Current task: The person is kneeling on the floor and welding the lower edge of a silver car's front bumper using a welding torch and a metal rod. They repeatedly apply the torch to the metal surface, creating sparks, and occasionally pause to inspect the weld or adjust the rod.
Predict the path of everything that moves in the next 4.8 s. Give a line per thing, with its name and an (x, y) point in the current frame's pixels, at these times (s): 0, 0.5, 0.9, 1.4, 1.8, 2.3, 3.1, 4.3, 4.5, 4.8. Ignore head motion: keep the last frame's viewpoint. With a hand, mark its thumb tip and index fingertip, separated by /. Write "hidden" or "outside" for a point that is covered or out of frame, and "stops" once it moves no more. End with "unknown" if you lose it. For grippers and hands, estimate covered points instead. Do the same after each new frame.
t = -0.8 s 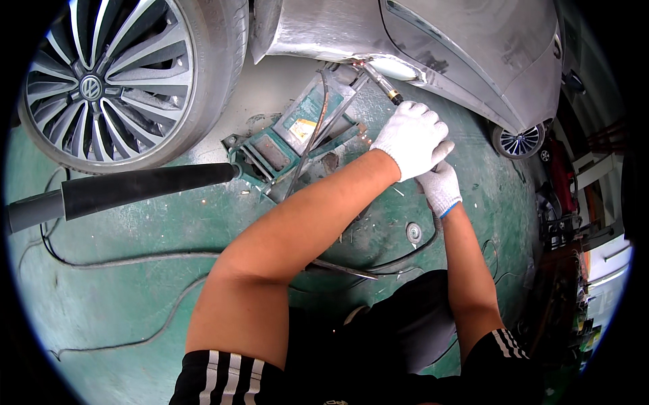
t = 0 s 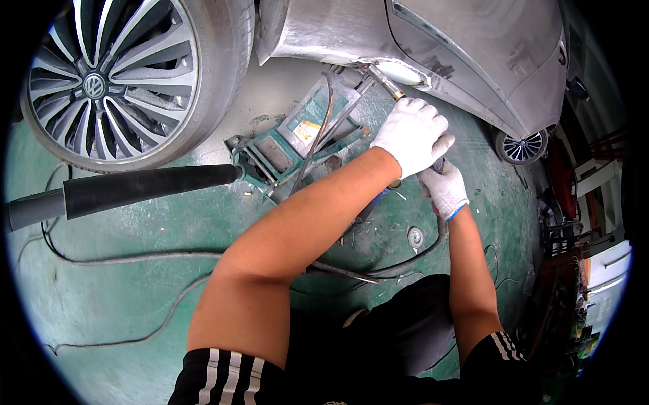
welding torch with hose: (398, 96) (433, 132) (437, 154) (440, 155) (433, 135) (429, 127) (394, 91) (412, 116) (408, 112) (408, 110)
left hand: (450, 140)/(437, 129) (429, 101)/(418, 70) (440, 131)/(432, 106) (444, 131)/(436, 109) (429, 100)/(417, 63) (410, 81)/(389, 42) (456, 127)/(446, 84) (478, 154)/(473, 115) (470, 148)/(464, 110) (470, 146)/(463, 109)
right hand: (420, 170)/(423, 173) (425, 167)/(426, 167) (426, 169)/(429, 173) (426, 169)/(430, 172) (424, 168)/(426, 171) (424, 168)/(425, 171) (424, 169)/(425, 172) (430, 158)/(425, 158) (426, 157)/(422, 159) (424, 153)/(422, 152)

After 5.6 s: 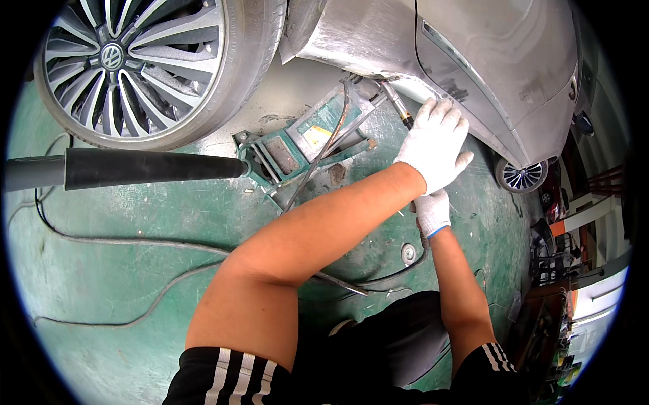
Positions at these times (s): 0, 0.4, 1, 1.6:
welding torch with hose: (409, 123) (420, 153) (419, 141) (414, 135)
left hand: (468, 155)/(463, 119) (420, 107)/(407, 65) (478, 191)/(475, 160) (470, 177)/(464, 152)
right hand: (410, 186)/(413, 189) (408, 185)/(410, 185) (410, 184)/(413, 181) (413, 179)/(420, 163)

